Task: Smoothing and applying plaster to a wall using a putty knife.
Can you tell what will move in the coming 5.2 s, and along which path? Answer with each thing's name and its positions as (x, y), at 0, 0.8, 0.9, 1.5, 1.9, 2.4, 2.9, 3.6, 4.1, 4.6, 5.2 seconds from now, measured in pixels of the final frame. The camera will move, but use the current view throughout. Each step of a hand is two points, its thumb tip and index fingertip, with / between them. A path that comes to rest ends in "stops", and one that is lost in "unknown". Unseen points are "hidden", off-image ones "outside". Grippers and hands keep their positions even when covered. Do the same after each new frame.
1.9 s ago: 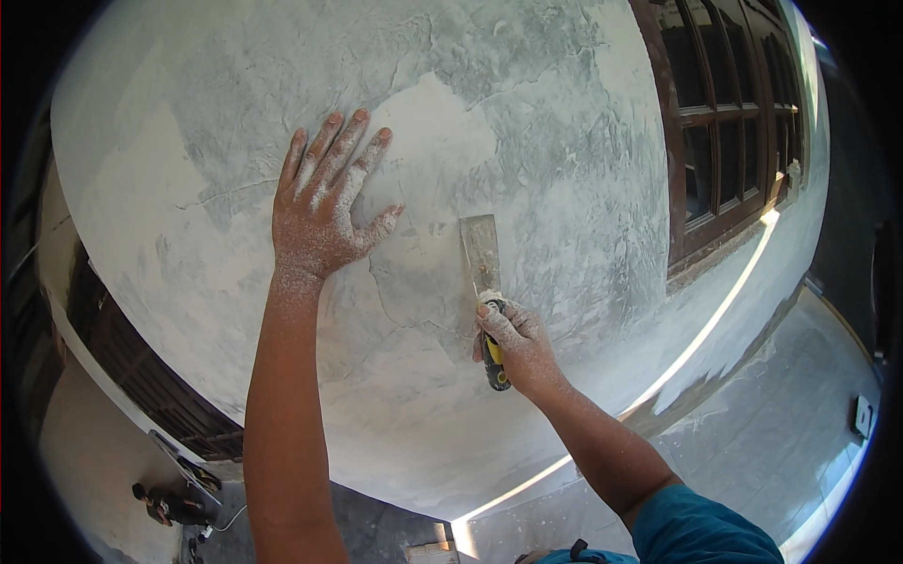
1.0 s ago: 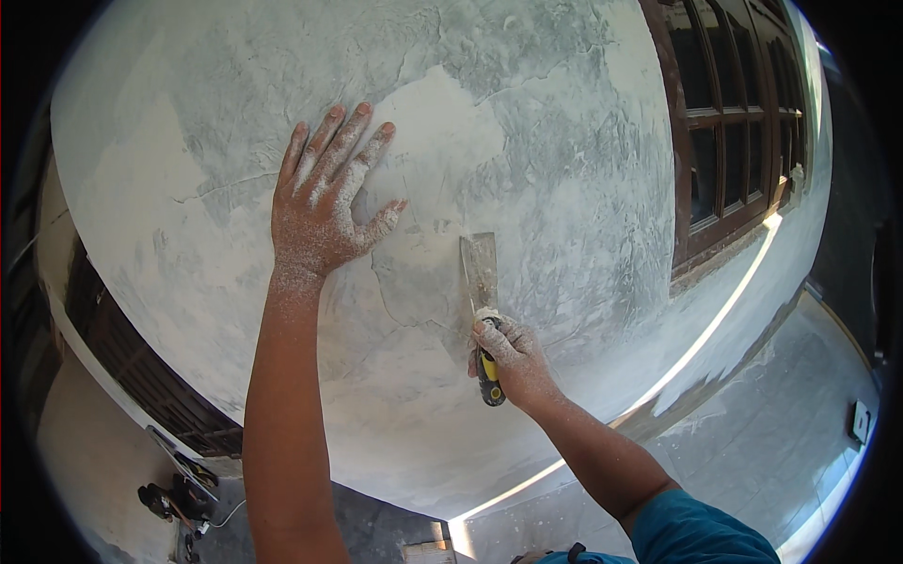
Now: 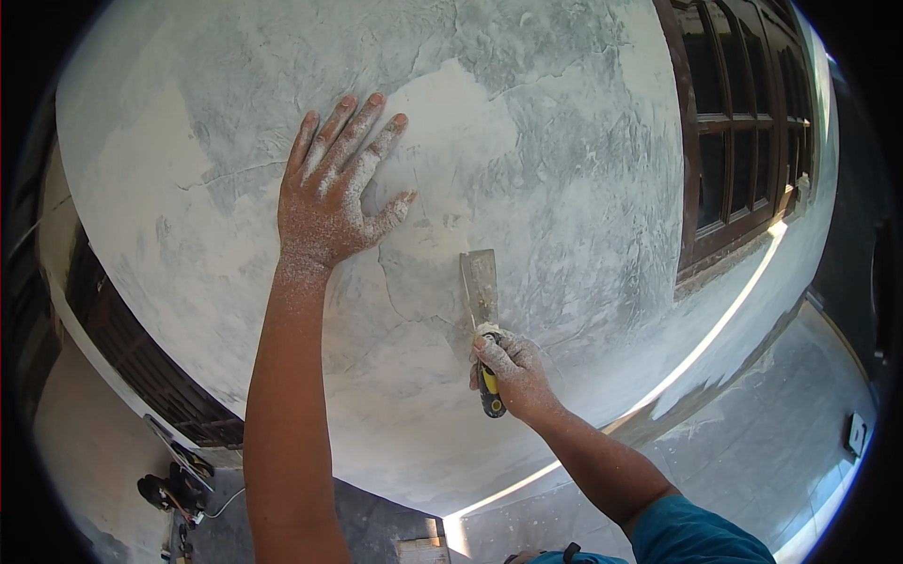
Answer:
putty knife with yellow and black handle: (485, 330) (479, 303) (485, 318) (482, 296) (473, 305) (473, 335) (461, 334) (461, 333) (459, 305) (456, 347) (459, 325)
right hand: (478, 339)/(471, 358) (469, 315)/(466, 338) (473, 325)/(470, 348) (469, 305)/(462, 328) (462, 316)/(459, 341) (463, 337)/(460, 359) (447, 337)/(448, 362) (451, 329)/(447, 356) (448, 311)/(446, 337) (445, 353)/(446, 375) (447, 329)/(449, 354)

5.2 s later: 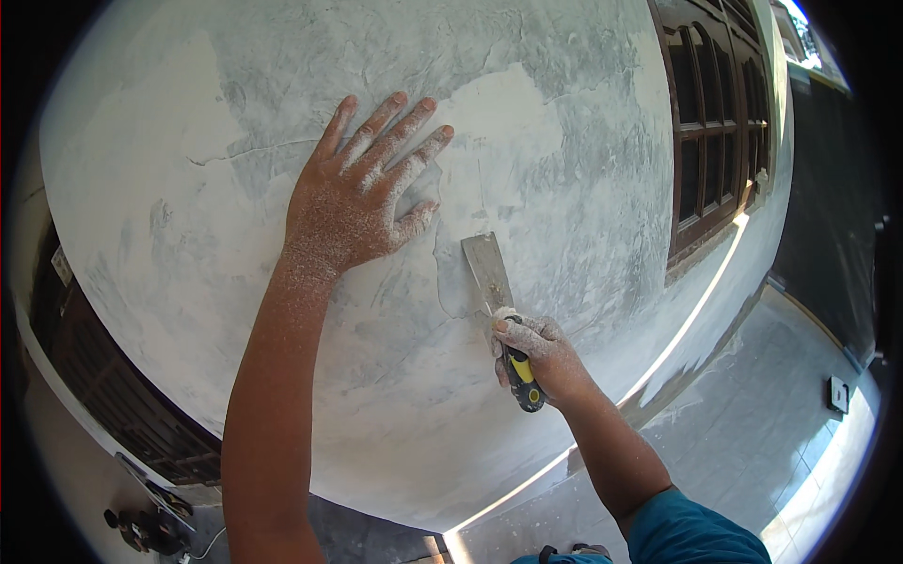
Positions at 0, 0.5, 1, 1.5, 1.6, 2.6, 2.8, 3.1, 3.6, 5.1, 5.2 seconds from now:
putty knife with yellow and black handle: (505, 319) (494, 323) (497, 336) (490, 323) (487, 333) (492, 313) (491, 305) (487, 307) (484, 303) (493, 314) (503, 330)
right hand: (496, 323)/(495, 350) (484, 325)/(486, 355) (486, 332)/(486, 359) (480, 325)/(482, 355) (478, 335)/(479, 363) (485, 313)/(481, 341) (485, 305)/(480, 336) (477, 306)/(476, 342) (476, 301)/(473, 336) (500, 283)/(533, 280) (503, 217)/(525, 209)

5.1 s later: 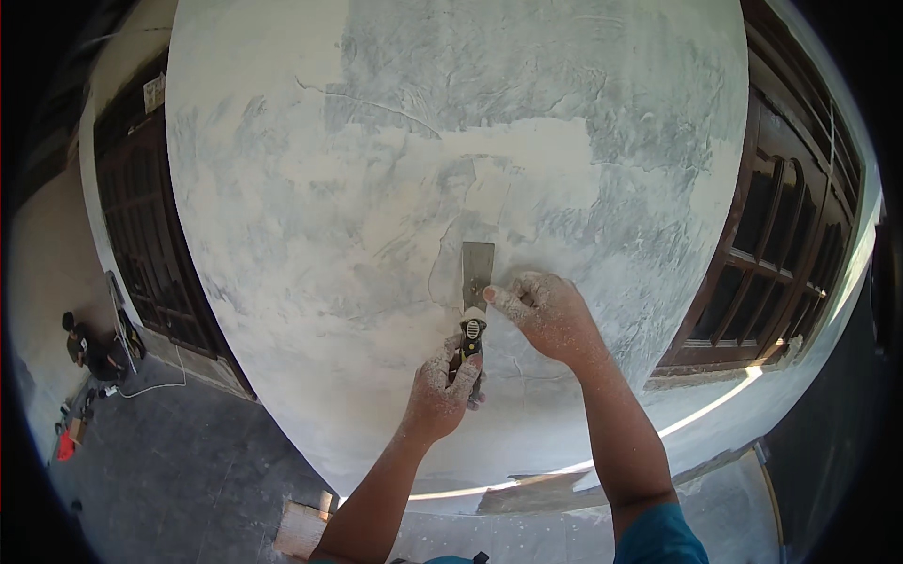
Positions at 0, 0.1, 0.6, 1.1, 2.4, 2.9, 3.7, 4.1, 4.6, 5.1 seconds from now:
putty knife with yellow and black handle: (474, 320) (475, 338) (493, 310) (508, 328) (516, 334) (511, 327) (502, 322) (501, 308) (489, 325) (478, 353)
left hand: (476, 356)/(477, 346) (478, 363)/(477, 369) (499, 319)/(507, 348) (510, 330)/(523, 359) (522, 334)/(529, 367) (514, 326)/(519, 360) (506, 318)/(511, 353) (506, 311)/(508, 347) (494, 324)/(493, 356) (483, 356)/(479, 382)
right hand: (489, 295)/(522, 310) (518, 243)/(543, 248) (565, 171)/(572, 131) unknown

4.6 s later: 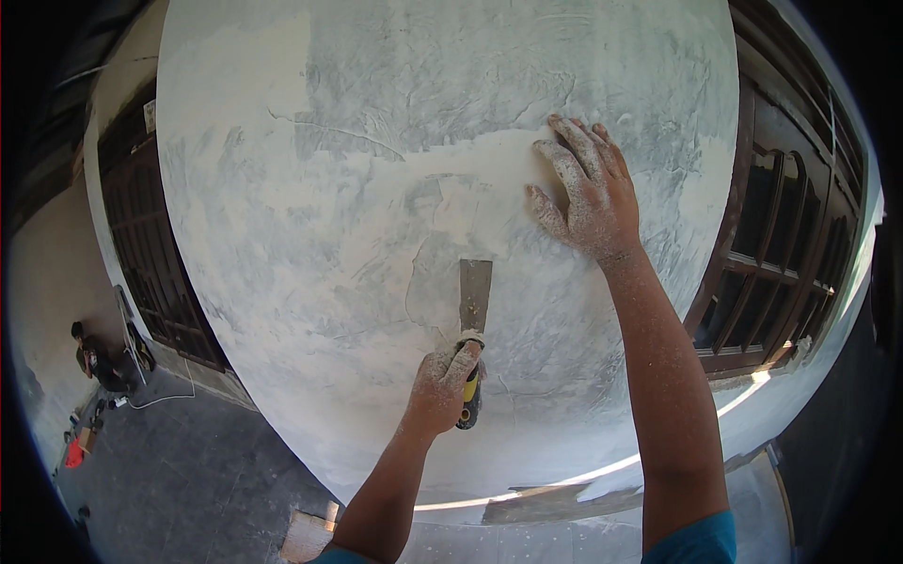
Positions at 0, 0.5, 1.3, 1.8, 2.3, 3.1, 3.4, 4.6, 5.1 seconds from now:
putty knife with yellow and black handle: (471, 341) (463, 368) (489, 353) (489, 350) (478, 375) (482, 330) (478, 328) (459, 317) (446, 314)
left hand: (475, 340)/(477, 372) (467, 372)/(465, 397) (491, 363)/(489, 385) (491, 359)/(493, 384) (481, 380)/(484, 403) (483, 331)/(494, 363) (481, 324)/(491, 357) (463, 320)/(470, 351) (448, 311)/(457, 343)

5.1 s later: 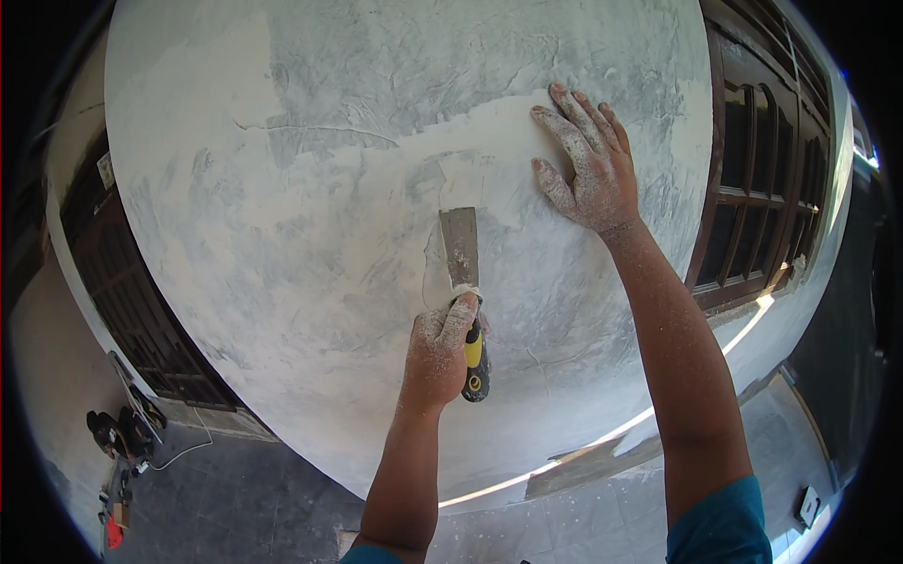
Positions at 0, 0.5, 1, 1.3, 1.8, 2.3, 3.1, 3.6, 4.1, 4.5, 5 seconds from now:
putty knife with yellow and black handle: (467, 300) (467, 301) (472, 301) (472, 288) (489, 272) (491, 287) (484, 292) (476, 296) (477, 296) (490, 279) (489, 278)
left hand: (469, 297)/(483, 328) (474, 296)/(482, 319) (474, 293)/(491, 325) (476, 288)/(485, 318) (493, 268)/(491, 284) (411, 249)/(435, 185) (425, 252)/(445, 182) stops

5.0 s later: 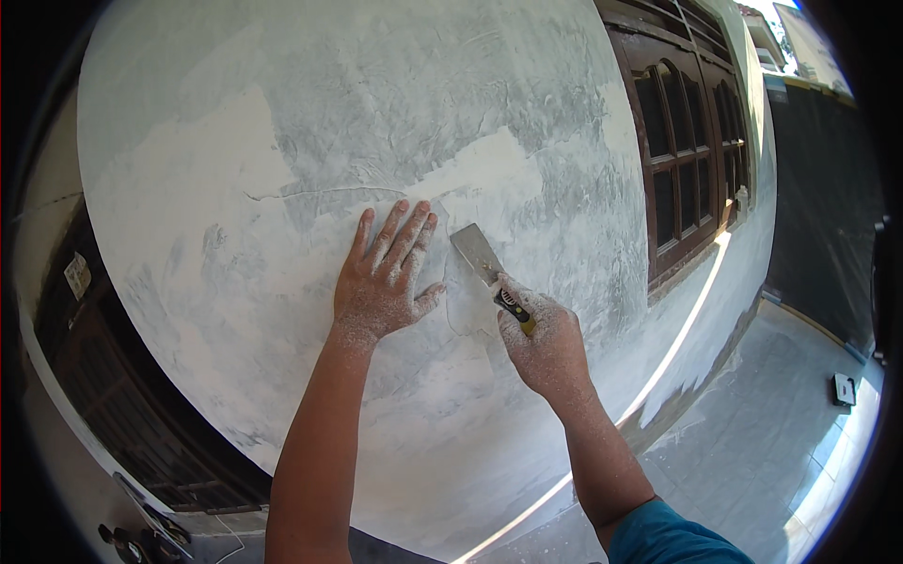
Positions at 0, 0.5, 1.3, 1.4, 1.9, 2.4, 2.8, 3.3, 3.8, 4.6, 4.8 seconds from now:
putty knife with yellow and black handle: (499, 288) (494, 293) (490, 274) (492, 283) (499, 278) (494, 277) (486, 261) (485, 259) (490, 294) (484, 264) (484, 256)
right hand: (508, 318)/(506, 281) (503, 325)/(501, 289) (499, 307)/(499, 266) (500, 310)/(500, 270) (506, 304)/(503, 264) (501, 305)/(500, 263) (496, 301)/(496, 258) (495, 297)/(494, 256) (497, 319)/(498, 281) (492, 298)/(493, 263) (492, 286)/(493, 249)

